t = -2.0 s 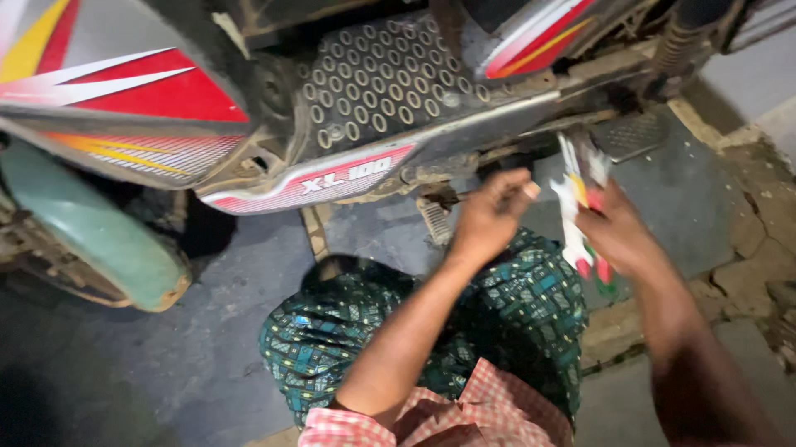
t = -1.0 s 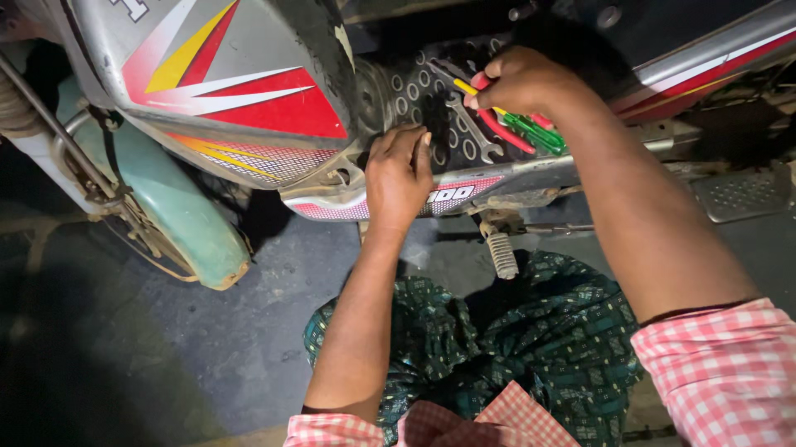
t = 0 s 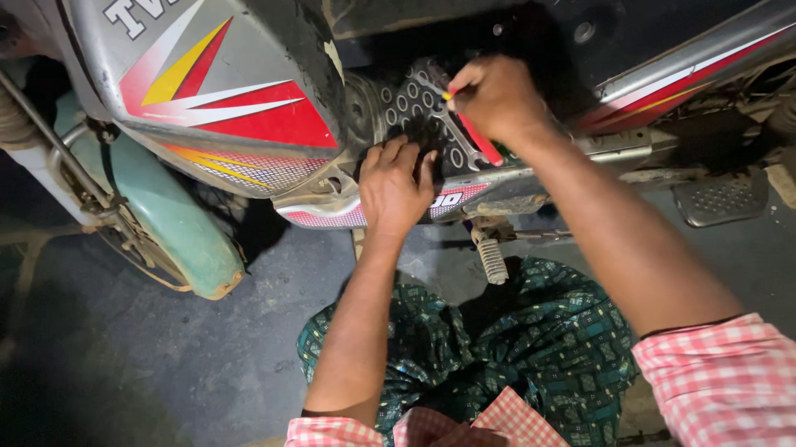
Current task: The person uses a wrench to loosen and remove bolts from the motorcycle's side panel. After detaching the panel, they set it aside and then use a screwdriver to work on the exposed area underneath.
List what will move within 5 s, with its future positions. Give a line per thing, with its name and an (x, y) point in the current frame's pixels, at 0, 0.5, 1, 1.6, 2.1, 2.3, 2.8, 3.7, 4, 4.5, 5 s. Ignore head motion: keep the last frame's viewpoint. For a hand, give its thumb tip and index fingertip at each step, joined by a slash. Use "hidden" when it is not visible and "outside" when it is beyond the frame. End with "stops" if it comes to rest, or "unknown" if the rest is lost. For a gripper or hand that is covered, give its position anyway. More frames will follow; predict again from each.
shiny open-end wrench: hidden hidden hidden (537, 91) (522, 153) (500, 169) (451, 170) (476, 148) (447, 159) (444, 150) (435, 158)
red-handled pliers: (478, 135) (464, 130) (461, 126) (504, 106) (490, 121) stops
green and yellow screwdriver: (451, 101) (475, 122) (483, 127) (503, 110) (512, 122) stops
left hand: (429, 155)/(417, 147) (436, 160)/(427, 144) (470, 152)/(448, 113) (520, 142)/(512, 96) (469, 185)/(474, 168) (456, 193)/(458, 182) (399, 207)/(393, 194) (414, 210)/(408, 181) (407, 201)/(405, 175) (394, 207)/(398, 172) (385, 194)/(370, 152)
right hand: (451, 101)/(452, 88) (503, 93)/(493, 94) (501, 106)/(505, 96) (537, 111)/(549, 82) (507, 166)/(524, 156) (488, 179)/(504, 162) (471, 177)/(461, 162) (495, 172)/(494, 160) (475, 166)/(466, 152) (465, 147)/(451, 139) (457, 160)/(440, 154)

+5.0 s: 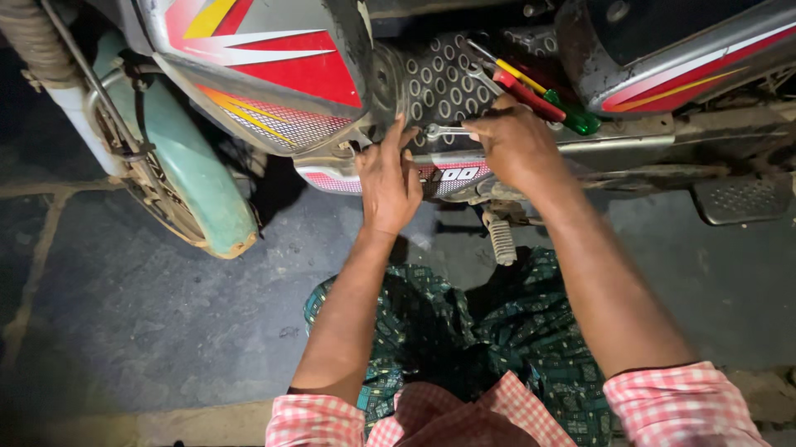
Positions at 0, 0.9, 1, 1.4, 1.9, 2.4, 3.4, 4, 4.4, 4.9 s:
shiny open-end wrench: (460, 130) (464, 138) (463, 139) (463, 149) (471, 142) (471, 135) (450, 159) (439, 152) (436, 157) (475, 148)
left hand: (407, 162)/(397, 117) (463, 185)/(439, 120) (462, 186)/(437, 118) (462, 185)/(438, 115) (462, 185)/(436, 113) (463, 186)/(432, 112) (440, 184)/(445, 120) (423, 173)/(445, 98) (426, 170)/(444, 118) (447, 184)/(449, 131)
right hand: (482, 134)/(465, 127) (474, 143)/(489, 137) (473, 147)/(490, 141) (468, 163)/(485, 163) (491, 153)/(488, 150) (491, 139)/(487, 132) (451, 178)/(448, 166) (428, 176)/(436, 172) (430, 175)/(434, 170) (494, 170)/(481, 149)

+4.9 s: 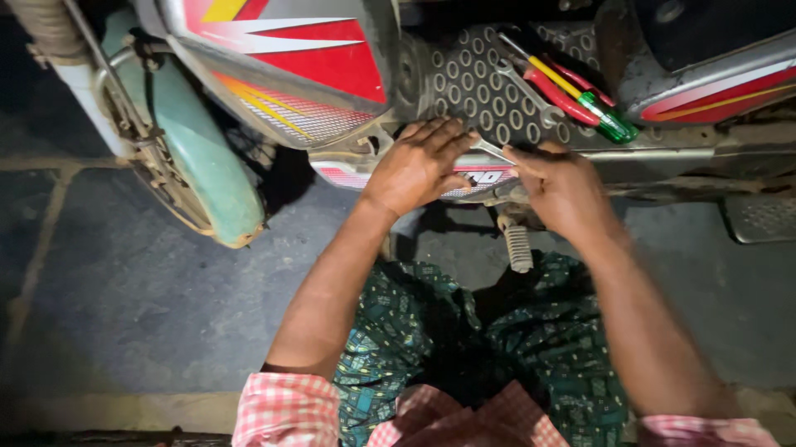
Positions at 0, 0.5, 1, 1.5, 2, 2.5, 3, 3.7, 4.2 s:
shiny open-end wrench: (496, 150) (483, 148) (473, 151) (463, 154) (466, 156) (468, 159) (484, 136) (480, 116) (495, 128)
left hand: (464, 186)/(469, 130) (470, 188)/(454, 99) (471, 187)/(456, 102) (461, 182)/(459, 104) (454, 186)/(466, 118) (459, 184)/(460, 122) (472, 190)/(457, 120) (474, 182)/(453, 121) (475, 191)/(456, 101)
right hand: (516, 175)/(503, 151) (499, 172)/(494, 150) (486, 178)/(481, 161) (469, 180)/(464, 168) (462, 184)/(467, 156) (467, 182)/(473, 137) (501, 147)/(488, 129) (496, 111)/(487, 100) (525, 134)/(524, 130)

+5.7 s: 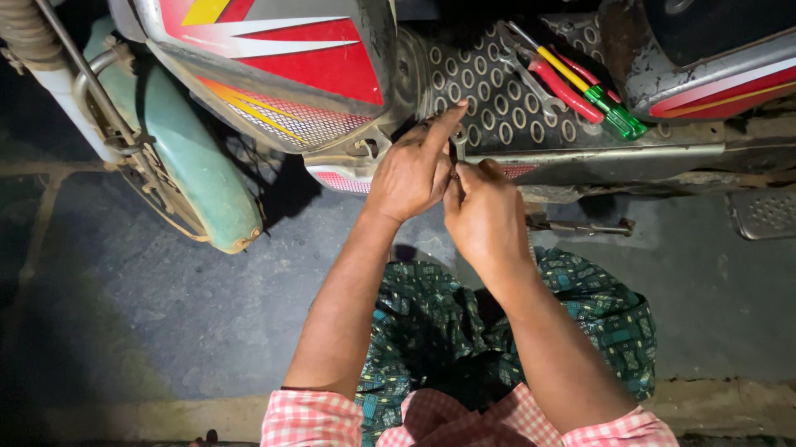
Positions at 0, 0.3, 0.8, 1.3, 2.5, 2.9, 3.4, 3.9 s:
shiny open-end wrench: (459, 153) (471, 153) (471, 145) (488, 137) (465, 97) (471, 90) (483, 162) (470, 173)
left hand: (444, 159)/(456, 102) (442, 162)/(461, 106) (440, 159)/(465, 112) (443, 156)/(463, 117) (453, 166)/(465, 113) (445, 158)/(460, 112) (440, 157)/(451, 124) (437, 170)/(442, 135)
right hand: (451, 182)/(455, 169) (474, 175)/(471, 157) (485, 169)/(474, 151) (504, 142)/(490, 130) (484, 77)/(459, 74) (507, 70)/(497, 62) (505, 181)/(510, 180) (464, 213)/(476, 198)

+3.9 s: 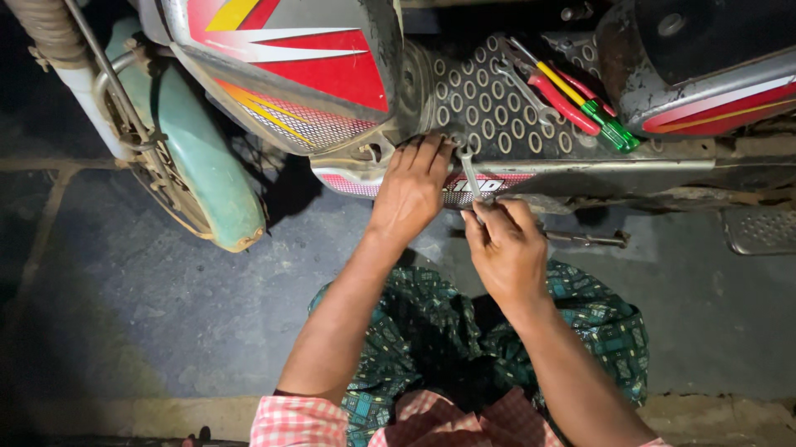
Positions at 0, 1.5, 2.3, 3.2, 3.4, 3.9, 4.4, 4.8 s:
shiny open-end wrench: (471, 178) (460, 172) (522, 135) (499, 114) stops
left hand: (439, 174)/(445, 140) (441, 172)/(453, 132) (441, 159)/(448, 137) (462, 144)/(450, 143) (462, 142)/(450, 140) (466, 140)/(449, 132) (459, 141)/(450, 137) (453, 140)/(455, 136)
right hand: (464, 216)/(476, 202) (452, 209)/(462, 193) (560, 147)/(549, 140) (517, 127)/(519, 115) stops

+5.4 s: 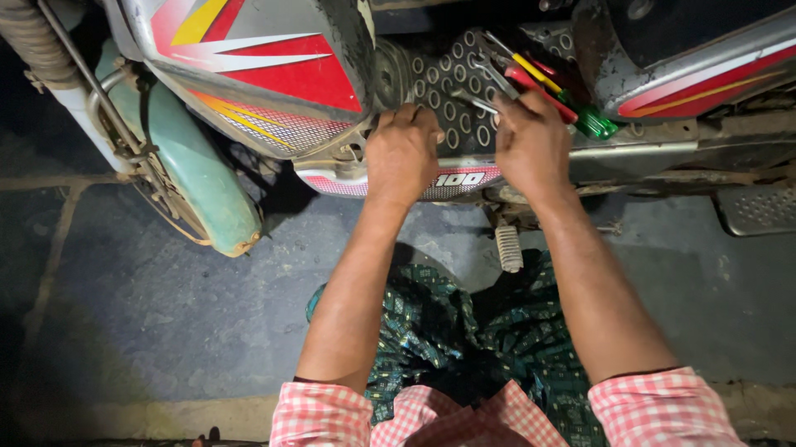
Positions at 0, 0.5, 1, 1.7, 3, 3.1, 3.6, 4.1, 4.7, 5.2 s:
shiny open-end wrench: (481, 103) (499, 74) (454, 73) (507, 52) (494, 51) (490, 54) (488, 54) (484, 61) stops
red-handled pliers: (532, 81) (521, 75) (504, 87) (476, 105) stops
green and yellow screwdriver: (556, 89) (551, 81) (523, 95) (478, 117) stops
right hand: (499, 121)/(499, 97) (527, 81)/(527, 74) (476, 98)/(486, 75) (518, 81)/(511, 81) (505, 76)/(496, 81) (502, 76)/(493, 81) (502, 78)/(492, 85) stops

